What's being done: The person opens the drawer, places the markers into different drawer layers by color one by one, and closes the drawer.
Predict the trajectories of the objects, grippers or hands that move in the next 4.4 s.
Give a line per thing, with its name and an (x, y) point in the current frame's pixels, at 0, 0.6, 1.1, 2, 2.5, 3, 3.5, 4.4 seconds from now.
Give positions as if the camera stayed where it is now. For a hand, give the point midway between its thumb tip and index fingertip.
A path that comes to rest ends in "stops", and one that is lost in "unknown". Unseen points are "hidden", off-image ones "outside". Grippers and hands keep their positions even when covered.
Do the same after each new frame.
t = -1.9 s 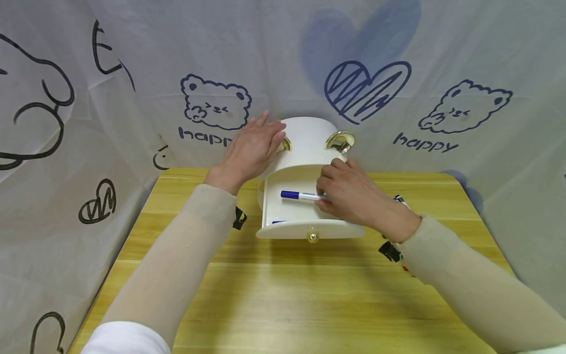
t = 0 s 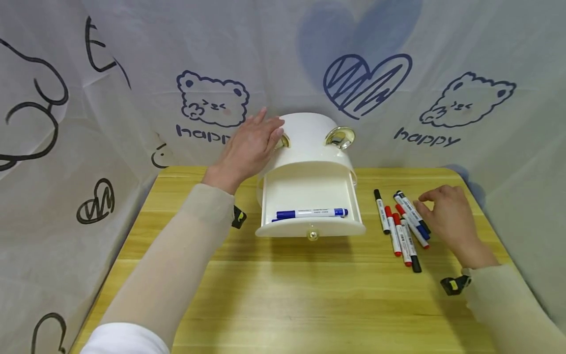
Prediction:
blue-capped white marker: (412, 217) (412, 217) (411, 215) (414, 212) (416, 209) (412, 196) (403, 184) (339, 180)
right hand: (411, 202) (410, 215) (408, 217) (410, 219) (412, 214) (411, 201) (404, 189) (347, 183)

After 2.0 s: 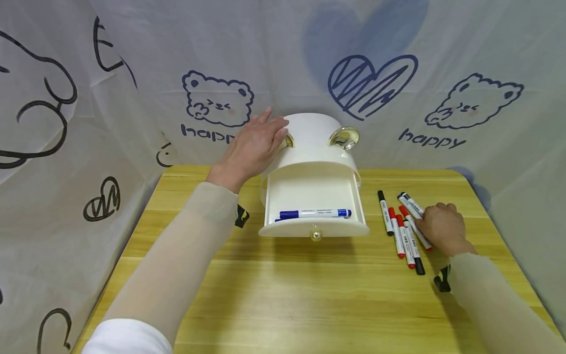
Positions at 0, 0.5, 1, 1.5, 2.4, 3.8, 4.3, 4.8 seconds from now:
blue-capped white marker: (418, 213) (420, 211) (416, 198) (408, 185) (343, 181) (317, 206) stops
right hand: (414, 221) (416, 216) (415, 203) (408, 191) (351, 183) (328, 191) (334, 198) (321, 233)

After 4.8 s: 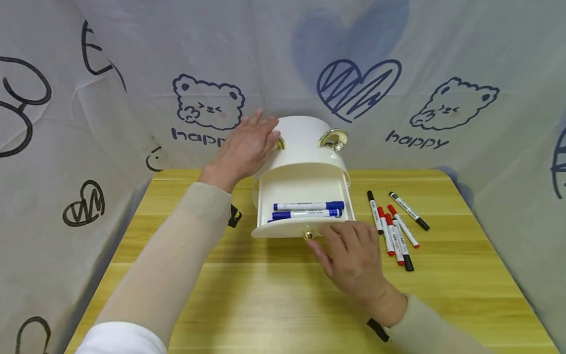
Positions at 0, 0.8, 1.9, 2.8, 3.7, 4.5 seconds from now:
blue-capped white marker: (308, 206) (308, 206) (308, 190) (307, 173) hidden hidden
white arched drawer with gold knob: (306, 209) (306, 209) (306, 196) (303, 186) (301, 177) (301, 177)
right hand: (313, 231) (305, 233) (308, 212) (305, 196) (303, 183) (303, 183)

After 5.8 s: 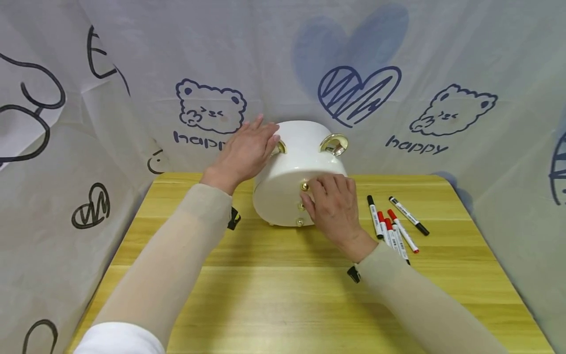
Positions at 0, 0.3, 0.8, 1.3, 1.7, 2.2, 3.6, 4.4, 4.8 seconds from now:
white rectangular drawer with gold knob: (299, 206) (299, 206) (299, 206) (301, 205) (301, 209) (303, 218) (306, 232) stops
right hand: (304, 188) (304, 198) (303, 206) (302, 204) (302, 211) (302, 232) (306, 263) (335, 225) (373, 197)

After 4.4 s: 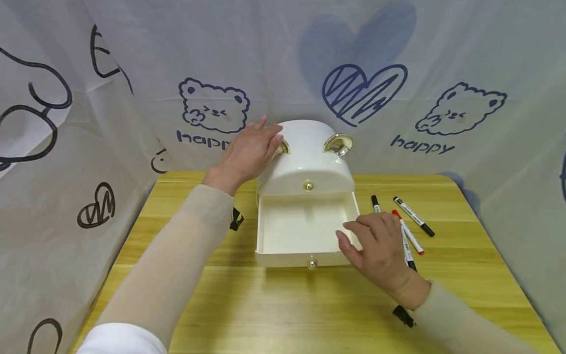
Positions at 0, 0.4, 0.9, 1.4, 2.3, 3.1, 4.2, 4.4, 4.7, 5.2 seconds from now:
black-capped white marker: (414, 216) (414, 216) (414, 216) (414, 216) (411, 213) (412, 213) (414, 201) (412, 196) (403, 189) (388, 178)
right hand: (338, 226) (377, 198) (405, 190) (414, 197) (409, 215) (410, 219) (412, 205) (408, 199) (400, 192) (389, 184)

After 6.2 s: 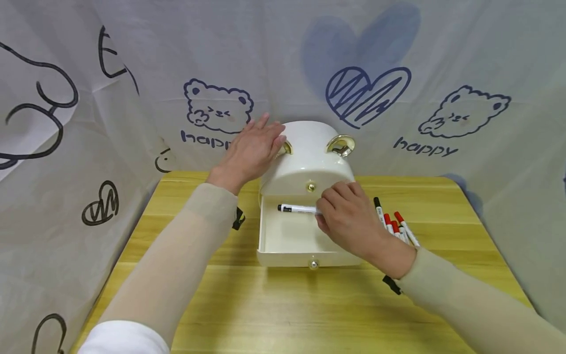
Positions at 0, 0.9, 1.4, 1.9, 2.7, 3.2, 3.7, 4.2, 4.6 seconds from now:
black-capped white marker: (310, 209) (303, 227) (301, 235) stops
right hand: (318, 208) (309, 223) (308, 226) (322, 213) (384, 206) (401, 224) (404, 237) (404, 245) (408, 246)

